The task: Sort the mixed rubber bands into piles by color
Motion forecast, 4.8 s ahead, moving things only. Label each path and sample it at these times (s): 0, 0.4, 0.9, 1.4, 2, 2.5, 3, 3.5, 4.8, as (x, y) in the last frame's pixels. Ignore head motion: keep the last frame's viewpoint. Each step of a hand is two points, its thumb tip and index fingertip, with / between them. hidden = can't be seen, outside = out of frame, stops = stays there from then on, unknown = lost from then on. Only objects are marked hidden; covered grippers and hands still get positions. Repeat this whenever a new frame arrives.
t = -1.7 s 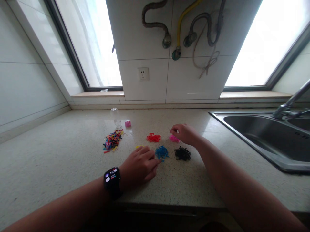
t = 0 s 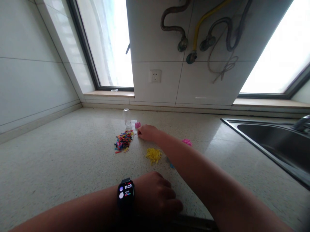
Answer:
yellow rubber band: hidden (151, 131) (185, 129) (160, 145) hidden hidden hidden hidden hidden
left hand: (177, 214)/(174, 208) (176, 213)/(174, 207) (178, 211)/(178, 208) (177, 212)/(177, 208) (176, 211)/(175, 206) (159, 167)/(164, 167) (134, 137)/(132, 138) (134, 136)/(131, 138) (145, 133)/(142, 136)
right hand: (140, 135)/(140, 136) (151, 132)/(150, 133) (188, 129)/(187, 132) (161, 147)/(161, 148) (164, 147)/(163, 148) (185, 136)/(183, 136) (185, 136)/(183, 136) (185, 135)/(183, 136) (187, 134)/(185, 135)

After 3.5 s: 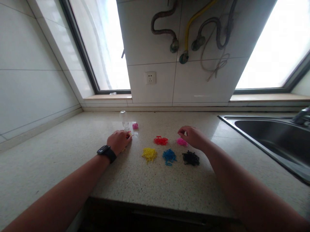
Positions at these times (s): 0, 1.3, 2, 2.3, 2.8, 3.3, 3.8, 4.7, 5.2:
pink rubber band: hidden (139, 134) (172, 138) (180, 137) hidden hidden hidden hidden hidden
left hand: (131, 137)/(128, 138) (140, 134)/(139, 136) (172, 139)/(170, 141) (181, 137)/(179, 137) (182, 142)/(180, 144) (177, 221)/(183, 217) (179, 231)/(181, 222) outside/(178, 224) (178, 229)/(177, 224)
right hand: (180, 134)/(179, 135) (183, 132)/(181, 134) (183, 131)/(182, 132) (184, 131)/(182, 132) (184, 130)/(182, 131) (184, 130)/(182, 132) (142, 143)/(140, 142) (128, 147)/(129, 148) (189, 132)/(189, 133)

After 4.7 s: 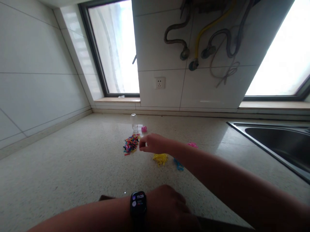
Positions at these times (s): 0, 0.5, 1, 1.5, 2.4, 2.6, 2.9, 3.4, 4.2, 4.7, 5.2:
yellow rubber band: hidden hidden hidden hidden hidden hidden hidden hidden hidden (139, 135) (150, 132)
yellow rubber band: hidden hidden hidden hidden hidden hidden hidden hidden hidden (139, 135) (151, 133)
left hand: outside/(195, 231) outside/(193, 231) outside outside outside outside (187, 221)/(194, 222) (139, 136)/(139, 135) (140, 136)/(138, 137) (140, 134)/(140, 136) (153, 132)/(150, 135)
right hand: (141, 150)/(141, 150) (199, 137)/(199, 139) (198, 140)/(198, 142) (198, 141)/(197, 141) (200, 141)/(199, 143) (201, 141)/(200, 142) (201, 140)/(200, 141) (199, 140)/(199, 141) (199, 139)/(198, 140) (199, 139)/(198, 140) (196, 135)/(195, 137)

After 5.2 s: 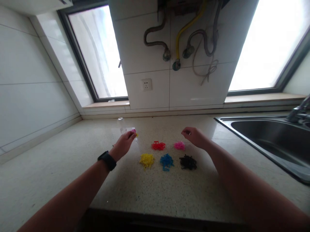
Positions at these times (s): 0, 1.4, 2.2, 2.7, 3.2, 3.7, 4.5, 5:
yellow rubber band: (136, 135) (149, 140) (143, 159) hidden hidden hidden hidden hidden
yellow rubber band: (136, 135) (165, 137) (164, 141) (164, 142) (164, 137) (151, 149) hidden hidden
left hand: (138, 134)/(137, 138) (150, 141)/(149, 144) (143, 161)/(143, 162) (142, 157)/(143, 158) (142, 150)/(142, 150) (142, 148)/(142, 149) (141, 150)/(142, 150) (116, 136)/(116, 137)
right hand: (183, 133)/(182, 135) (167, 140)/(168, 141) (165, 144)/(165, 145) (165, 145)/(165, 145) (164, 141)/(166, 143) (153, 152)/(154, 152) (175, 135)/(175, 135) (182, 136)/(181, 137)

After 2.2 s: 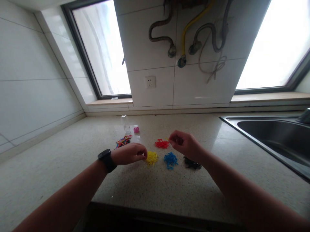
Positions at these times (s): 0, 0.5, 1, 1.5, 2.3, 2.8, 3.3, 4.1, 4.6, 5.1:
yellow rubber band: (169, 139) (169, 140) (169, 136) (155, 148) hidden hidden hidden hidden hidden hidden
blue rubber band: hidden hidden hidden hidden hidden hidden hidden (121, 137) (134, 127) (154, 138)
left hand: (147, 159)/(147, 160) (146, 155)/(147, 156) (146, 147)/(146, 148) (146, 146)/(146, 147) (145, 148)/(146, 148) (119, 133)/(120, 134) (123, 139)/(122, 139) (122, 137)/(122, 138) (132, 130)/(132, 131) (152, 141)/(152, 143)
right hand: (170, 143)/(170, 143) (170, 143)/(170, 144) (169, 140)/(171, 141) (158, 150)/(158, 151) (180, 133)/(179, 134) (186, 135)/(185, 136) (186, 136)/(185, 137) stops

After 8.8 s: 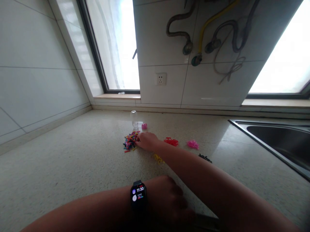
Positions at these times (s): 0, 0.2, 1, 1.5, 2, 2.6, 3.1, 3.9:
red rubber band: hidden (137, 141) (183, 132) (175, 134) (173, 138) hidden hidden hidden
left hand: (189, 216)/(183, 213) (188, 215)/(184, 212) (189, 219)/(185, 213) (190, 221)/(183, 214) (191, 221)/(183, 213) (187, 219)/(184, 212) (179, 194)/(179, 192) (135, 139)/(130, 140)
right hand: (136, 143)/(139, 142) (137, 143)/(139, 143) (183, 134)/(181, 134) (175, 134)/(175, 135) (175, 137)/(174, 139) (198, 132)/(197, 134) (197, 136)/(195, 138) (196, 138)/(194, 140)

